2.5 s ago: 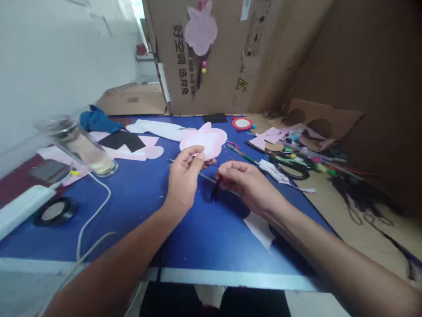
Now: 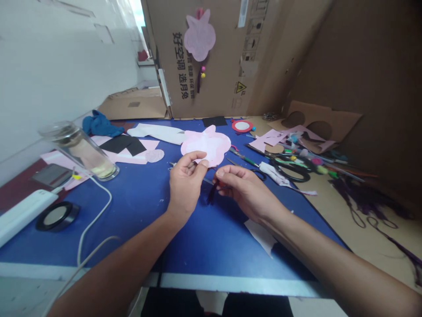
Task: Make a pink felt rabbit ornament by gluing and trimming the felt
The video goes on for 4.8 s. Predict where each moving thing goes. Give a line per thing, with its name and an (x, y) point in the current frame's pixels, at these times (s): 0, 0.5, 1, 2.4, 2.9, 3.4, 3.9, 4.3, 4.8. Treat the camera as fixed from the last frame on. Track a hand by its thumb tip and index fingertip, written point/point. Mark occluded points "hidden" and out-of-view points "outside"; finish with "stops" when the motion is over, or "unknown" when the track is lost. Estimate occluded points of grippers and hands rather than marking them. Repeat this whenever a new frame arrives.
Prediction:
pink felt rabbit cutout: (206, 145) (207, 144) (208, 144) (208, 144) (209, 144) (216, 146) (220, 148) (222, 149) (224, 147)
left hand: (207, 161)/(206, 156) (208, 162)/(207, 156) (209, 164)/(207, 156) (209, 165)/(206, 156) (209, 167)/(207, 157) (216, 170)/(213, 159) (217, 172)/(217, 160) (219, 173)/(206, 142) (218, 166)/(217, 158)
right hand: (215, 173)/(218, 180) (213, 173)/(217, 181) (212, 175)/(216, 182) (211, 177)/(214, 183) (208, 183)/(211, 179) (217, 170)/(219, 172) (217, 172)/(221, 176) (216, 172)/(218, 179) (219, 169)/(227, 179)

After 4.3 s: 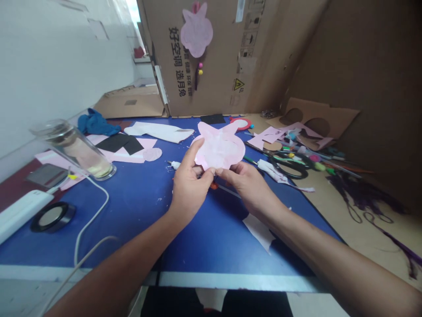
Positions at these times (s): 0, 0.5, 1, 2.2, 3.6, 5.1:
pink felt rabbit cutout: (220, 146) (222, 145) (216, 149) (193, 123) (160, 152) (147, 205)
dark purple tassel with orange bead: (213, 186) (211, 184) (211, 188) (204, 175) (183, 198) (172, 227)
left hand: (217, 171)/(204, 140) (216, 164)/(214, 155) (218, 173)/(217, 174) (210, 155)/(202, 147) (184, 178)/(182, 171) (123, 209)/(128, 195)
right hand: (214, 170)/(216, 178) (217, 167)/(225, 177) (212, 173)/(219, 181) (234, 183)/(226, 181) (179, 182)/(187, 186) (168, 212)/(178, 220)

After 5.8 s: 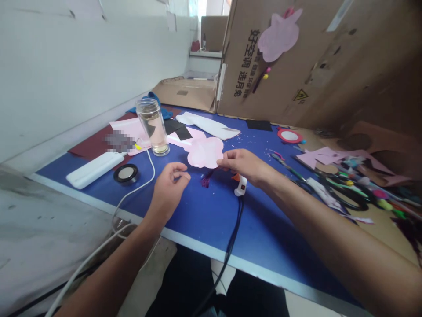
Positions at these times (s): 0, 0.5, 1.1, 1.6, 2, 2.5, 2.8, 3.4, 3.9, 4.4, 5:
pink felt rabbit cutout: (204, 151) (217, 155) (198, 170) stops
dark purple tassel with orange bead: (207, 179) (235, 186) (225, 190) (220, 190) stops
left hand: (189, 174)/(185, 168) (241, 194)/(239, 180) (225, 198)/(226, 188) (193, 184)/(206, 183) (198, 185)/(208, 183) (198, 187)/(209, 182) (198, 186)/(210, 182) (199, 184)/(208, 183) (201, 186)/(210, 183) stops
right hand: (216, 162)/(222, 168) (227, 167)/(237, 173) (214, 178)/(217, 181) (214, 180)/(217, 183) (212, 181)/(215, 183) (213, 180)/(215, 184) (221, 179)/(219, 182) (226, 180)/(212, 179) (223, 181)/(212, 181) (239, 178)/(231, 176) (242, 181)/(230, 178)

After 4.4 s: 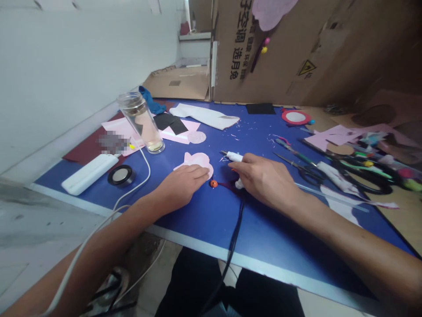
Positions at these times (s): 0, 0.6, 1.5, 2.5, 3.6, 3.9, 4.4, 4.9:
right hand: (240, 170)/(230, 168) (242, 174)/(229, 171) (219, 173)/(213, 175) (219, 172)/(208, 175) (220, 174)/(213, 176) (230, 161)/(216, 155) (220, 156)/(217, 145) (214, 185)/(211, 177)

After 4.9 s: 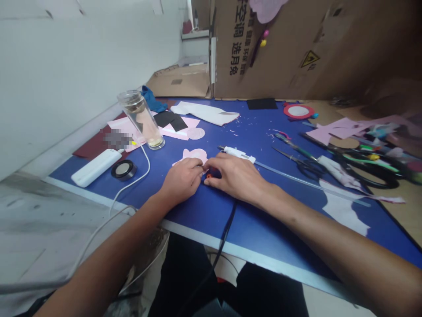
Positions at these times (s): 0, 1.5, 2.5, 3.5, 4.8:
right hand: (210, 178)/(206, 171) (217, 170)/(213, 164) (218, 171)/(215, 171) (212, 151)/(212, 141) (206, 151)/(207, 146)

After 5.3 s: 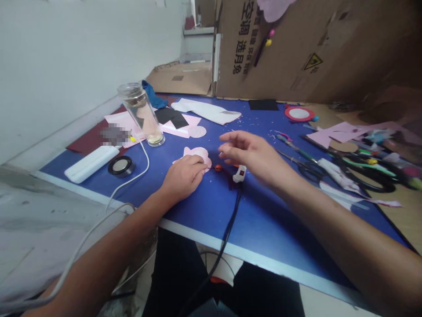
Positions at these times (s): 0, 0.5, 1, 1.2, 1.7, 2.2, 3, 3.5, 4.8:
white hot glue gun: (240, 171) (239, 157) (239, 156) (243, 155) (253, 153) (261, 155) (228, 166) (224, 166) (227, 166)
right hand: (223, 152)/(220, 141) (238, 162)/(246, 158) (240, 167)/(244, 156) (246, 165)/(249, 155) (260, 169)/(259, 164) (258, 158)/(253, 175) (225, 176)/(231, 185) (221, 175)/(228, 184) (223, 175)/(227, 180)

